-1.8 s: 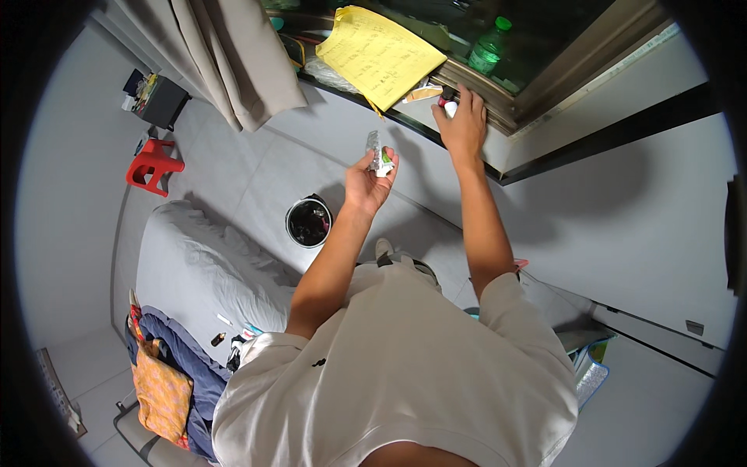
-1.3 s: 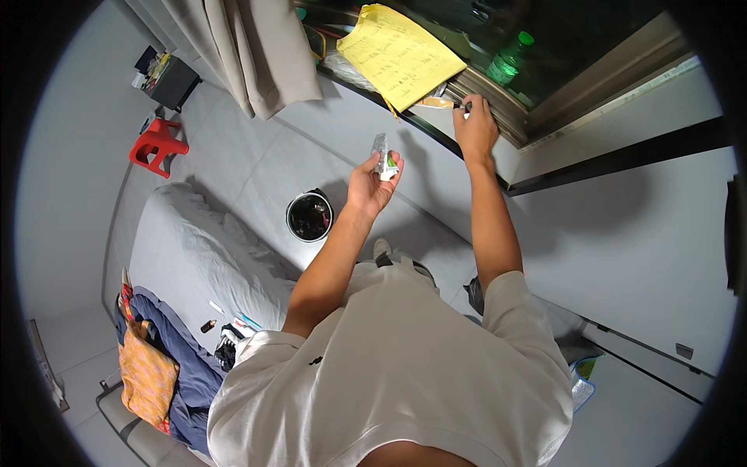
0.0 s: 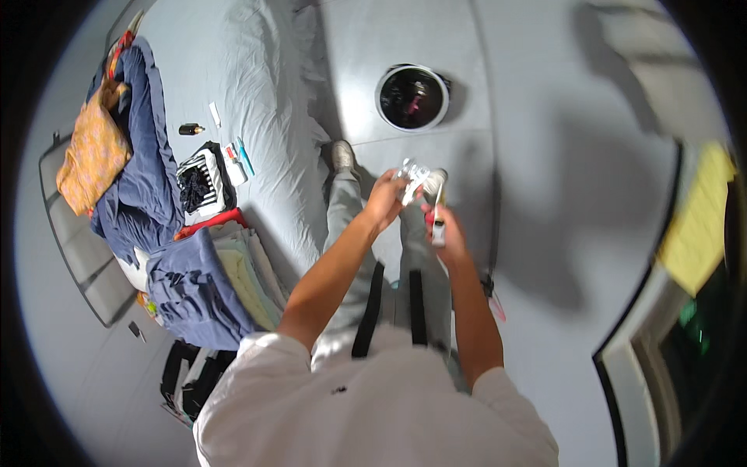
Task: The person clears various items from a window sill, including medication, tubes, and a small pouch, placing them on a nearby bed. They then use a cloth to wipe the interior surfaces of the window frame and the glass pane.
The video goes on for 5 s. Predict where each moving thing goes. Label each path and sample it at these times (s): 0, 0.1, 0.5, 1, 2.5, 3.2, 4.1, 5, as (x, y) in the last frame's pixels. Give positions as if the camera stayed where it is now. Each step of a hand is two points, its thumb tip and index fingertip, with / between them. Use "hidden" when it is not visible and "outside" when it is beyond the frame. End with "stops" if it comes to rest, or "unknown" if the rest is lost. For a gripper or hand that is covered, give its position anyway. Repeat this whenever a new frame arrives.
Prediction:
stack of silver blister packs: (410, 179) (380, 177) (347, 158) (366, 141) stops
small white bottle: (439, 233) (416, 229) (385, 182) (387, 155) stops
orange ointment tube: (440, 201) (412, 194) (378, 159) (388, 129) stops
small red and black bottle: (428, 217) (405, 212) (393, 168) (383, 134) stops
yellow notepad: (698, 222) (698, 222) hidden hidden (689, 193) (645, 194) (367, 180) (354, 186)
left hand: (406, 181)/(410, 172) (379, 183)/(381, 177) (349, 166)/(347, 162) (363, 152)/(363, 154) (656, 239)/(648, 195) (630, 238)/(635, 209) (347, 214)/(343, 201) (531, 239)/(534, 207)
right hand: (439, 205)/(426, 209) (411, 206)/(405, 211) (379, 166)/(382, 168) (394, 157)/(397, 160) (676, 241)/(679, 261) (626, 281)/(640, 275) (428, 248)/(427, 234) (509, 252)/(510, 235)

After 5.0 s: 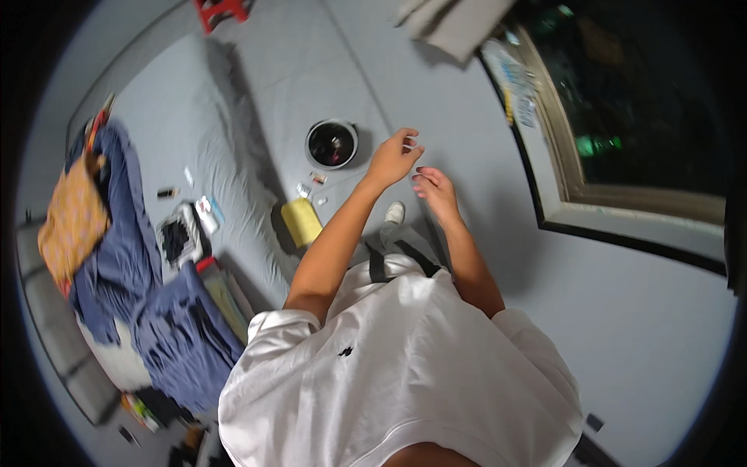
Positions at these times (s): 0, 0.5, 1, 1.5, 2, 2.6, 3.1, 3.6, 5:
small gray scrap: hidden hidden hidden hidden (533, 134) (545, 123) (434, 103) hidden hidden
left hand: (421, 148)/(415, 135) (483, 145)/(480, 136) (495, 120)/(491, 118) (505, 111)/(504, 109) (521, 123)/(525, 118) (539, 123)/(542, 116) (434, 106)/(432, 102) (348, 101)/(345, 100) (514, 112)/(517, 103)
right hand: (419, 177)/(417, 171) (534, 156)/(535, 149) (537, 150)/(539, 145) (537, 151)/(539, 150) (536, 139)/(537, 137) (550, 125)/(548, 124) (438, 104)/(440, 101) (442, 107)/(437, 100) (522, 138)/(527, 140)

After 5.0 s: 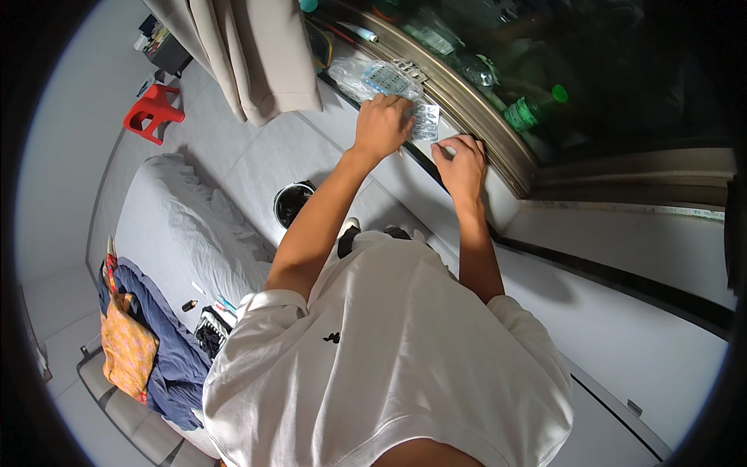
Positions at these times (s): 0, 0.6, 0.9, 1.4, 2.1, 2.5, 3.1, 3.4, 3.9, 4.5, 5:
yellow pen: (388, 129) (388, 129) (388, 129) (388, 129) (388, 129) (388, 129) (388, 129) (388, 129) (388, 129) (414, 115) (461, 125)
silver blister pack: (425, 123) (429, 121) (423, 108) (316, 165) (290, 204) hidden hidden hidden hidden hidden hidden
blister pack of blue capsules: (411, 71) (411, 71) (411, 71) (411, 71) (414, 72) (416, 73) (426, 79) (408, 94) (388, 85) hidden hidden
clear plastic bag: (376, 79) (376, 79) (376, 79) (376, 79) (376, 79) (376, 79) (376, 79) (375, 81) (375, 85) (383, 79) (392, 75)
left hand: (412, 122)/(411, 109) (420, 126)/(415, 107) (413, 111)/(407, 101) (312, 174)/(314, 176) (299, 210)/(303, 210) (345, 155)/(349, 150) (366, 119)/(354, 113) (362, 84)/(334, 90) (357, 96)/(354, 95) (388, 88)/(355, 65) (396, 90)/(364, 47)
right hand: (436, 146)/(444, 144) (427, 137)/(433, 135) (438, 126)/(443, 126) (344, 162)/(342, 162) (342, 188)/(341, 184) (420, 76)/(424, 70) (435, 81)/(434, 82) (417, 94)/(420, 94) (399, 92)/(412, 80) (419, 130)/(425, 127) (458, 130)/(463, 126)

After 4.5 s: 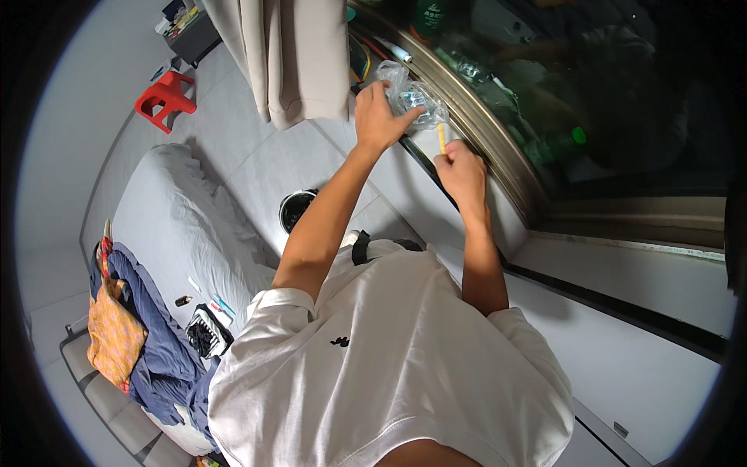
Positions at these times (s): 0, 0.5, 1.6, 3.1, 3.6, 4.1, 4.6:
yellow pen: (442, 139) (483, 153) (339, 217) (303, 281) hidden hidden hidden
clear plastic bag: (411, 98) (418, 95) (329, 233) (313, 286) stops
left hand: (416, 108)/(386, 81) (422, 111)/(396, 64) (321, 239)/(309, 237) (315, 286)/(319, 287) (324, 279)/(318, 278) (317, 233)/(312, 225) (384, 77)/(383, 53)
right hand: (442, 153)/(447, 150) (478, 156)/(482, 153) (336, 223)/(339, 221) (317, 278)/(319, 271) (346, 259)/(346, 255) (338, 247)/(338, 237) (357, 199)/(355, 188)

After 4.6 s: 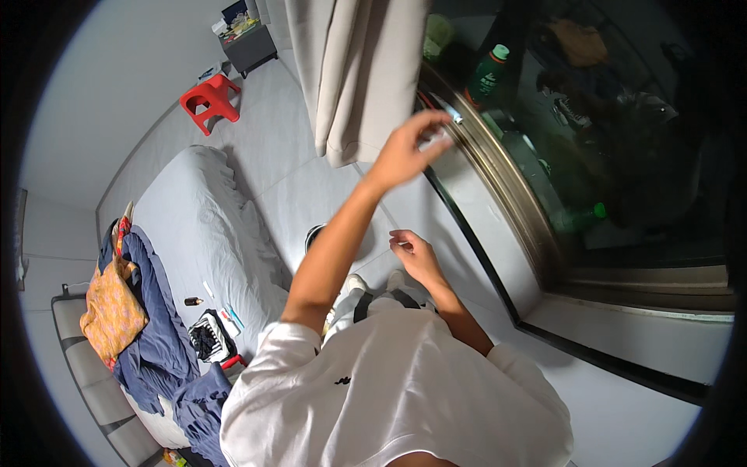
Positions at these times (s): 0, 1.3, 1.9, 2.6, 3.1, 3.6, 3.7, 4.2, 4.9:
yellow-trimmed zip pouch: hidden (392, 113) (411, 125) (339, 244) (288, 296) (190, 281) (190, 288) stops
beige curtain: (362, 76) (306, 51) (353, 50) (337, 60) (337, 60) (337, 60) (337, 60) (337, 60) (363, 56)
left hand: (442, 141)/(443, 117) (360, 87)/(355, 92) (393, 110)/(400, 121) (332, 262)/(320, 257) (267, 317)/(265, 316) (195, 299)/(198, 302) (235, 289)/(236, 287) (332, 248)/(334, 239) (401, 135)/(388, 114)
right hand: (392, 245)/(391, 235) (394, 118)/(429, 98) (417, 145)/(433, 126) (348, 285)/(340, 252) (305, 322)/(296, 314) (307, 325)/(299, 315) (310, 321)/(304, 310) (330, 284)/(334, 274) (396, 191)/(395, 185)

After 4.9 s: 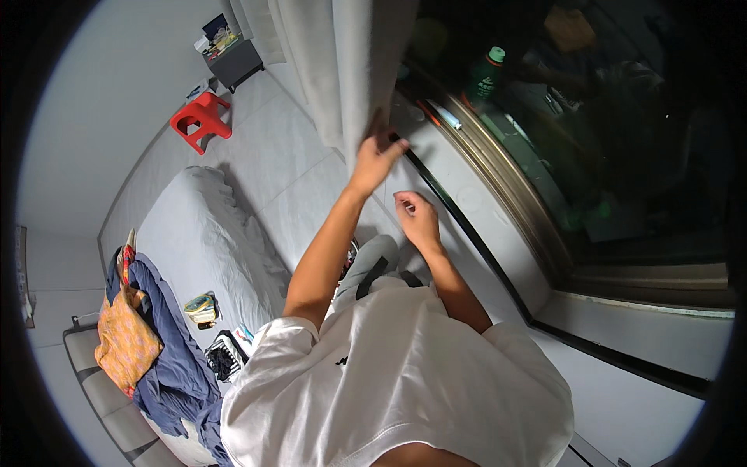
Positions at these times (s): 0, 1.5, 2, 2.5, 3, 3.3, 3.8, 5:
beige curtain: (356, 70) (315, 29) (321, 39) (326, 29) (328, 21) (327, 20) (324, 13) (289, 22)
orange and gray pen: (430, 114) (430, 114) (430, 114) (430, 114) (441, 122) (443, 118) (439, 94) (425, 127)
left hand: (401, 145)/(386, 124) (320, 54)/(354, 59) (403, 82)/(411, 98) (417, 106)/(417, 107) (423, 108)/(421, 109) (427, 102)/(425, 105) (425, 80)/(436, 87) (370, 82)/(373, 76)
right hand: (401, 202)/(399, 195) (415, 102)/(408, 90) (453, 132)/(456, 123) (460, 159)/(463, 156) (455, 158)/(463, 155) (450, 150)/(459, 147) (446, 136)/(445, 140) (438, 161)/(442, 164)

